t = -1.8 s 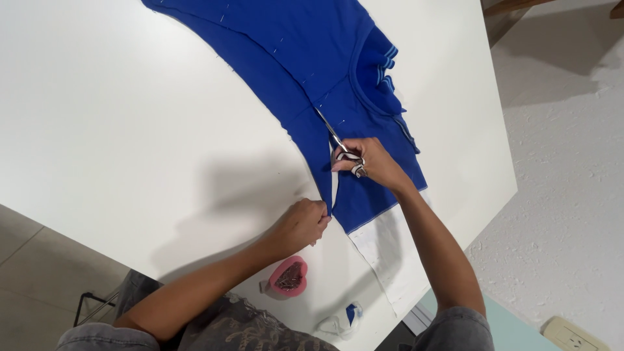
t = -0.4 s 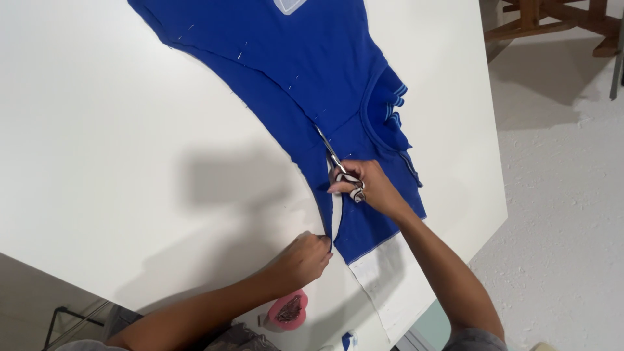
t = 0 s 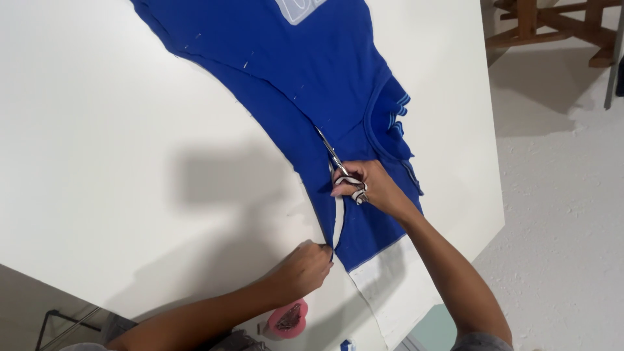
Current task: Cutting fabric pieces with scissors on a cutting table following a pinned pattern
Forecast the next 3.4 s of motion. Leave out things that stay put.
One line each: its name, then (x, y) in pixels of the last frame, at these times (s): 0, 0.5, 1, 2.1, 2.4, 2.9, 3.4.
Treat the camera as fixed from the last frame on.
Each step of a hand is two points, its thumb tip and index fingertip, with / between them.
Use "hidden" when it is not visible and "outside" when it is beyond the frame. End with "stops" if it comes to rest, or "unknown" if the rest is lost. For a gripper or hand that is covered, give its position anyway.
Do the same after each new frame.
silver fabric scissors with ribbon: (338, 164) (340, 156) (337, 147) (320, 122) (317, 116) (310, 106) (306, 98)
blue fabric offcut strip: (290, 137) (295, 141) (298, 143) (293, 140) (296, 141) (298, 143) (302, 145)
left hand: (329, 265)/(317, 274) (328, 266)/(316, 277) (331, 271)/(320, 274) (334, 269)/(328, 273) (335, 275)/(336, 269) (341, 274)/(339, 269) (342, 271)/(337, 270)
right hand: (329, 193)/(335, 190) (333, 187)/(336, 182) (331, 180)/(339, 174) (319, 160)/(322, 149) (316, 153)/(316, 141) (316, 147)/(320, 133) (313, 141)/(319, 122)

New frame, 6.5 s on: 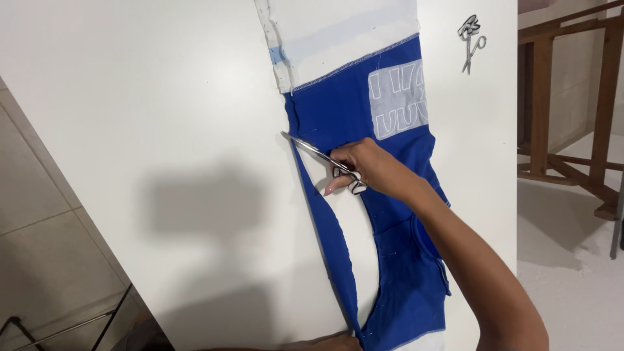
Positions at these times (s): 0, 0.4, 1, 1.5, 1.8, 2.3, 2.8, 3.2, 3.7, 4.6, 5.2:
silver fabric scissors with ribbon: (325, 157) (391, 193) outside outside outside outside outside (275, 250) (219, 232) stops
blue and white polo shirt: (395, 156) (395, 156) (395, 156) (395, 156) (395, 156) (395, 156) (395, 156) (395, 156) (362, 205) (314, 171) (349, 217)
blue fabric offcut strip: hidden (338, 294) outside outside outside outside outside stops
right hand: (326, 194)/(334, 179) (377, 231)/(381, 222) outside outside outside outside outside (286, 325)/(310, 300) (401, 350)/(423, 346) outside outside

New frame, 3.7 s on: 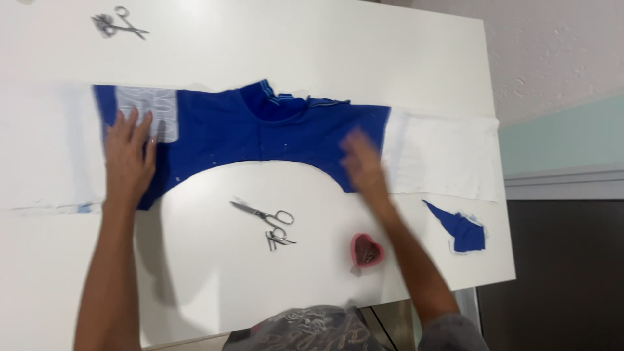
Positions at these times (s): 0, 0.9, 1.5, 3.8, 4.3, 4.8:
blue and white polo shirt: (255, 132) (239, 150) (277, 137) (186, 164) (189, 160) (197, 161)
right hand: (347, 157)/(350, 138) (459, 152)/(471, 141) (493, 173)/(481, 177) (223, 169)/(225, 141) (270, 166)/(274, 144) (283, 171)/(286, 154)

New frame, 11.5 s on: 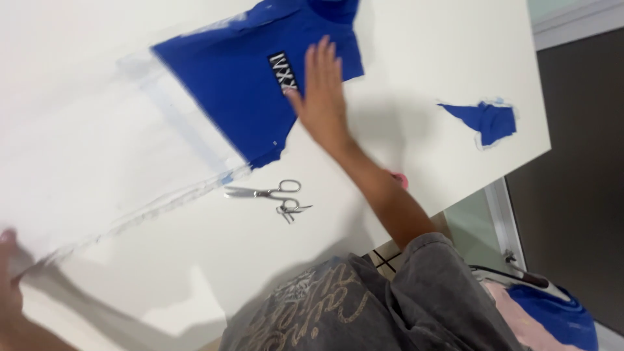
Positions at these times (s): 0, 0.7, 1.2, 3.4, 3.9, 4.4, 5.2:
blue and white polo shirt: (190, 122) (208, 111) (211, 107) (200, 127) (186, 123) (196, 128) (188, 120)
left hand: (9, 231)/(13, 228) (34, 238)/(13, 245) (29, 245)/(17, 252) unknown
right hand: (283, 87)/(312, 48) (226, 127)/(224, 87) (226, 124)/(223, 86) (294, 55)/(295, 30) (225, 10)/(227, 9) (305, 60)/(293, 45) (293, 78)/(286, 41)

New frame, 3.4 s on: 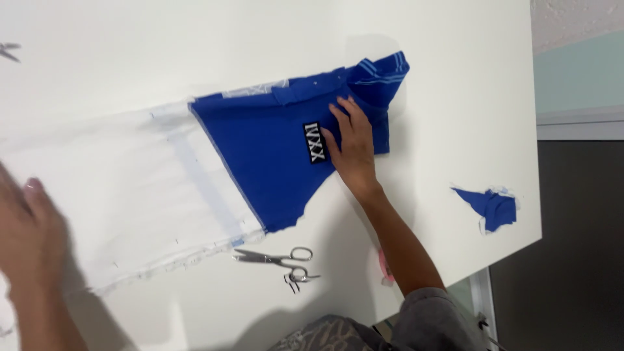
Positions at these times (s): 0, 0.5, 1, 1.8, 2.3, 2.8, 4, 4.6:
silver fabric scissors with ribbon: (275, 259) (275, 259) (275, 259) (275, 259) (275, 259) (338, 263) (452, 128) (397, 283)
blue and white polo shirt: (210, 175) (196, 172) (207, 178) (200, 169) (221, 179) stops
pink heart-shaped pin dish: (384, 263) (384, 263) (384, 263) (384, 263) (384, 263) (384, 263) (466, 123) (474, 156)
right hand: (326, 128)/(331, 105) (265, 76)/(267, 75) (335, 133)/(327, 120) (317, 145)/(318, 111) (279, 258)/(279, 237) (336, 273)/(333, 260) (425, 149)/(472, 125) (387, 289)/(394, 287)

